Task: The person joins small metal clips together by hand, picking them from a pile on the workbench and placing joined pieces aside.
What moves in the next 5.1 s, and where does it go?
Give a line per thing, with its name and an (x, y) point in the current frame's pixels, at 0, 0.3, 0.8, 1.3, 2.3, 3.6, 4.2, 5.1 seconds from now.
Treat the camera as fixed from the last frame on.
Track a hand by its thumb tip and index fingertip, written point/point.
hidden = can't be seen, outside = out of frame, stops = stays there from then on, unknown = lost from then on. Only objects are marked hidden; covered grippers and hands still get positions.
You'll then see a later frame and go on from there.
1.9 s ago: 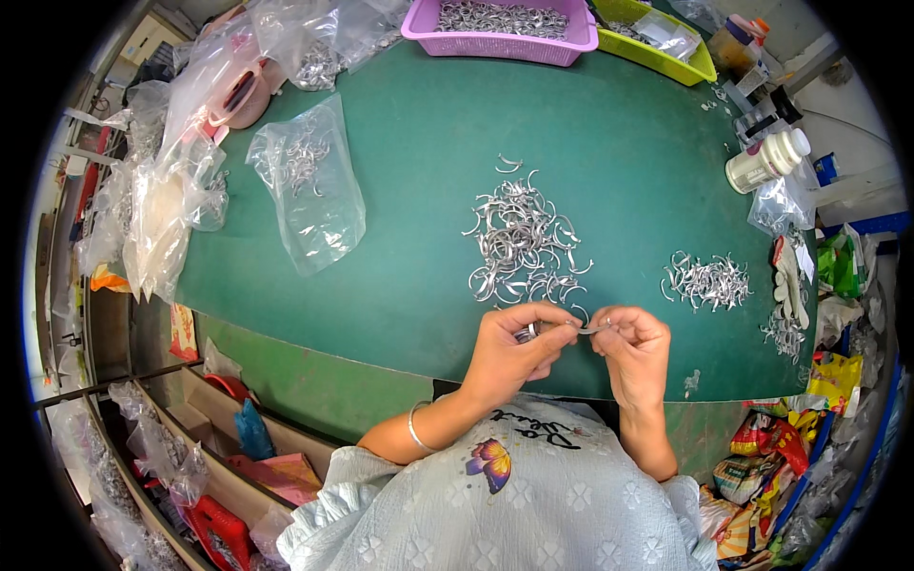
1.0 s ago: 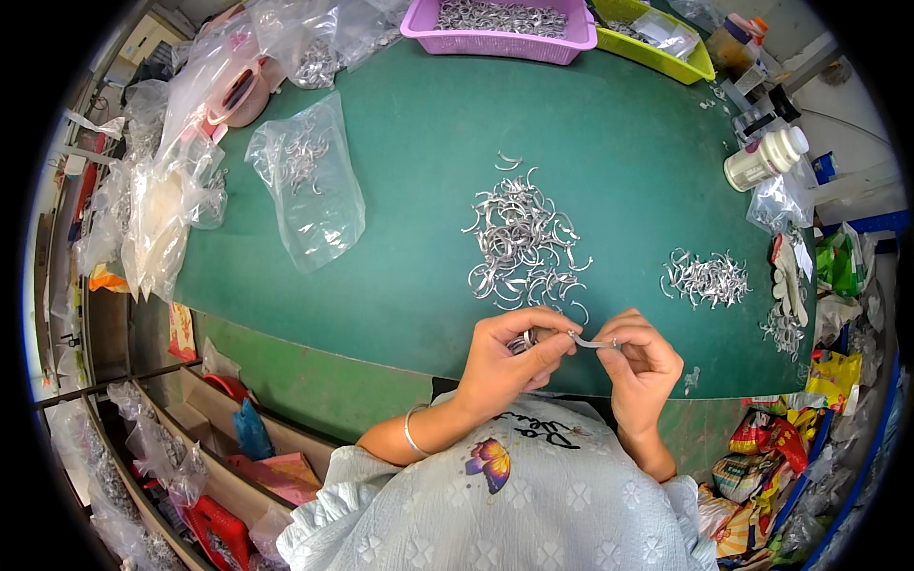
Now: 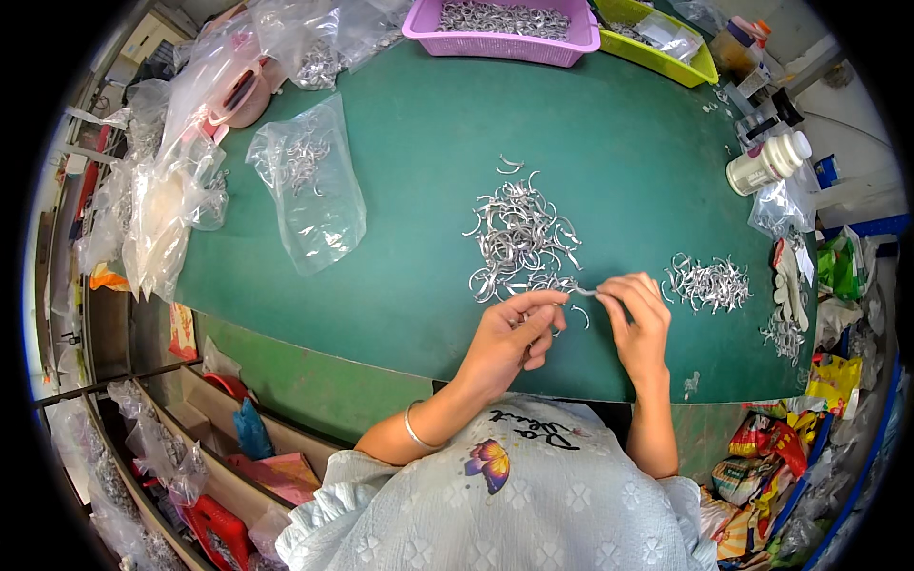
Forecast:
bunch of small metal clips: (526, 334) (527, 331) (527, 347) (525, 349) (465, 311) hidden hidden hidden
curved metal clip: (584, 291) (584, 321) (589, 337) (591, 344) hidden hidden hidden hidden
curved metal clip: hidden hidden hidden hidden (597, 288) (574, 338) (577, 353) (551, 323)
left hand: (552, 310)/(566, 302) (566, 328)/(572, 320) (571, 349)/(577, 334) (568, 349)/(577, 341) (453, 271)/(465, 274) (550, 340)/(556, 325) (552, 350)/(561, 336) (529, 317)/(546, 312)
right hand: (603, 297)/(606, 291) (599, 327)/(604, 317) (593, 343)/(594, 328) (595, 344)/(591, 337) (605, 296)/(604, 286) (581, 354)/(586, 335) (587, 361)/(595, 350) (601, 330)/(605, 313)

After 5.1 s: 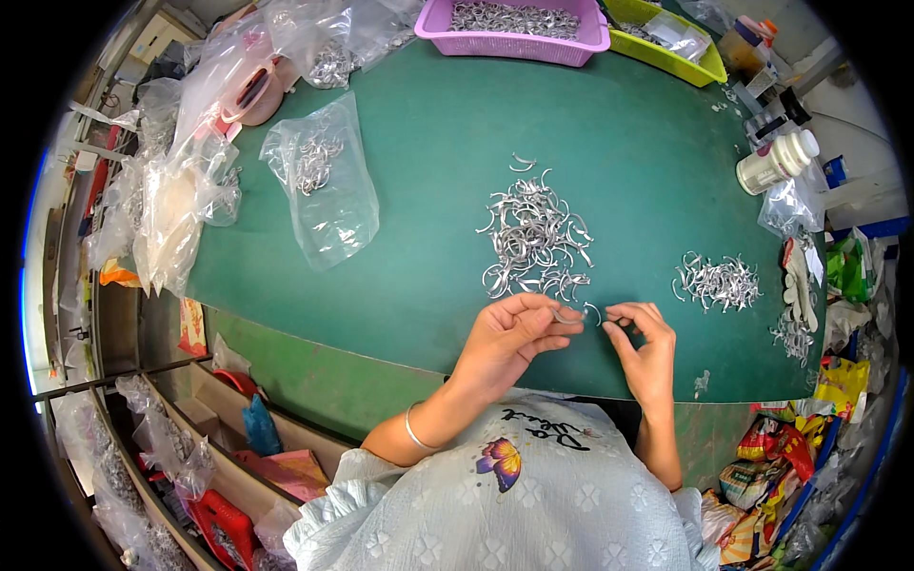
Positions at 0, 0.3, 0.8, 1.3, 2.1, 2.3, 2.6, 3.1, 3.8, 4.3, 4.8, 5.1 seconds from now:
curved metal clip: (563, 318) (579, 350) (573, 344) (610, 356) (652, 373) (674, 287) hidden hidden hidden hidden hidden hidden
curved metal clip: (596, 310) (596, 310) (596, 310) (596, 310) (596, 310) (596, 310) (596, 310) (595, 321) (601, 336) (608, 349) (603, 356) hidden
left hand: (541, 312)/(557, 307) (554, 332)/(575, 326) (554, 326)/(576, 329) (586, 341)/(598, 336) (630, 364)/(650, 346) (596, 318)/(603, 283) (547, 303)/(550, 281) (551, 308)/(553, 291) (584, 344)/(591, 333) (581, 352)/(589, 341) (580, 350)/(593, 339) (544, 305)/(544, 280)
right hand: (611, 326)/(616, 310) (588, 368)/(604, 343) (606, 339)/(611, 328) (606, 370)/(627, 347) (651, 378)/(662, 366) (671, 303)/(679, 301) (705, 296)/(710, 283) (610, 319)/(614, 317) (611, 339)/(616, 335) (615, 353)/(623, 341) (612, 366)/(623, 358) (684, 288)/(689, 284)

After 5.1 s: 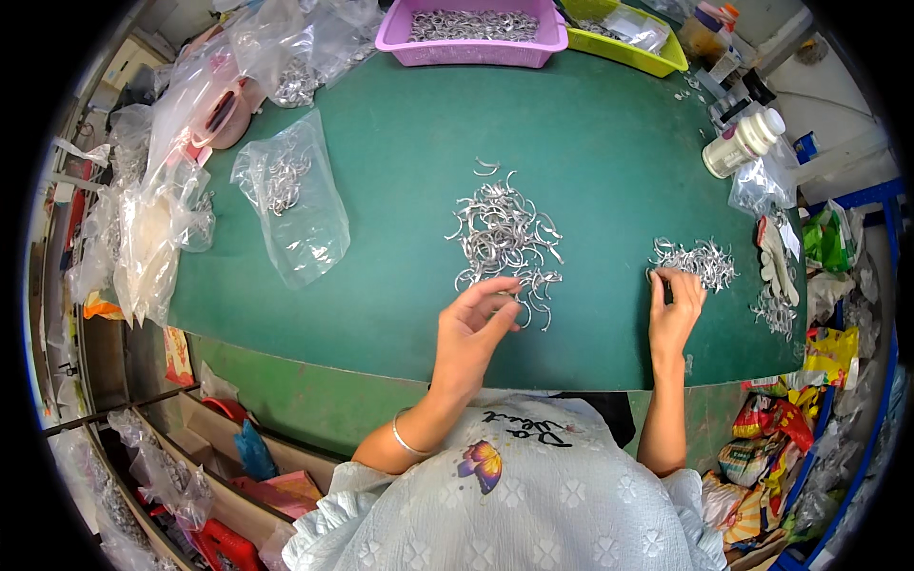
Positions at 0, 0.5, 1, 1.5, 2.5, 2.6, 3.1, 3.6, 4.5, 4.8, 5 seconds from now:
curved metal clip: hidden (560, 272) (565, 316) (564, 313) (578, 326) (578, 325) hidden hidden hidden hidden hidden
curved metal clip: hidden hidden hidden hidden hidden hidden hidden (567, 281) (561, 322) (664, 267) hidden
left hand: (516, 305)/(516, 281) (509, 305)/(507, 284) (552, 318)/(553, 291) (551, 319)/(554, 299) (552, 341)/(558, 325) (551, 341)/(557, 325) (523, 328)/(536, 304) (531, 324)/(540, 299) (545, 325)/(550, 311) (517, 309)/(521, 292) (521, 315)/(523, 299)
right hand: (657, 276)/(662, 271) (569, 283)/(572, 276) (576, 321)/(580, 313) (577, 316)/(579, 304) (581, 329)/(581, 314) (581, 329)/(581, 314) (610, 281)/(612, 268) (579, 288)/(583, 287) (574, 328)/(577, 315) (661, 272)/(666, 266) (610, 289)/(613, 272)

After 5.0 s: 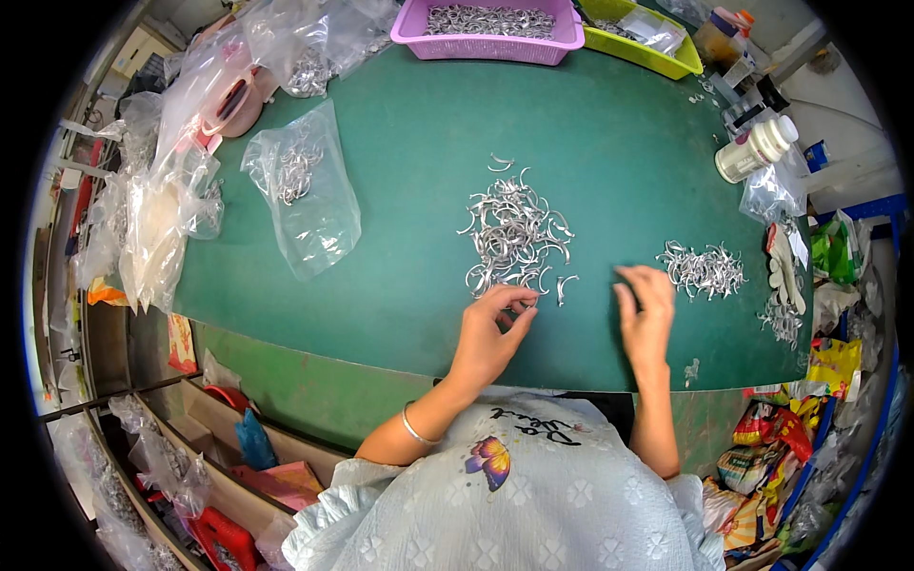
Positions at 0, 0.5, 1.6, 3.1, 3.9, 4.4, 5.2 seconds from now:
curved metal clip: hidden (568, 311) (582, 326) hidden hidden hidden hidden
curved metal clip: hidden hidden hidden hidden hidden (563, 278) (568, 328)
left hand: (532, 313)/(535, 297) (554, 318)/(563, 300) (561, 344)/(568, 325) (552, 322)/(559, 306) (510, 301)/(502, 266) (525, 309)/(523, 279) (550, 331)/(556, 311)
right hand: (621, 290)/(624, 274) (576, 314)/(578, 307) (582, 329)/(579, 319) (579, 324)/(590, 316) (634, 279)/(645, 271) (572, 294)/(577, 289) (579, 338)/(589, 324)

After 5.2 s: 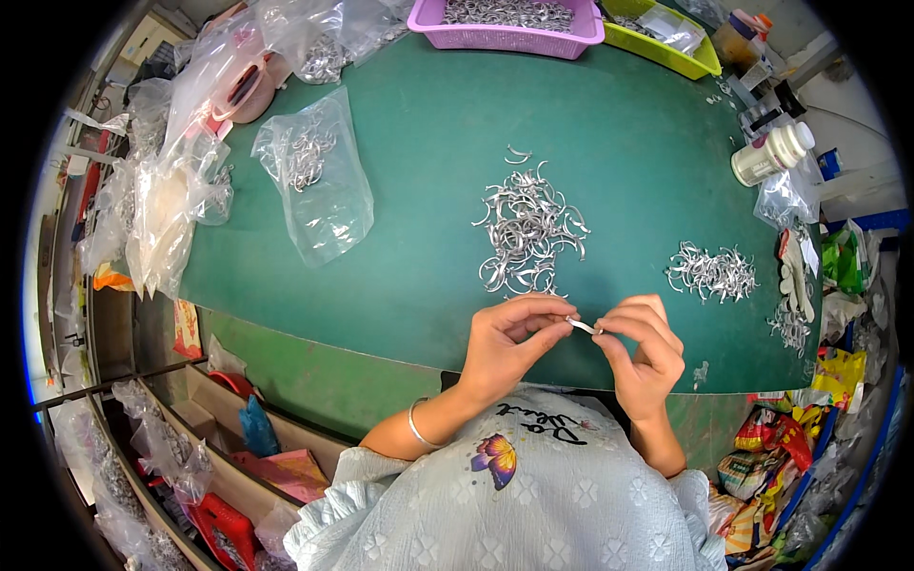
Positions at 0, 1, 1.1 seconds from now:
left hand: (563, 328)/(570, 308) (538, 301)/(538, 270) (541, 302)/(542, 271)
right hand: (593, 336)/(604, 322) (597, 306)/(601, 302) (600, 306)/(603, 303)

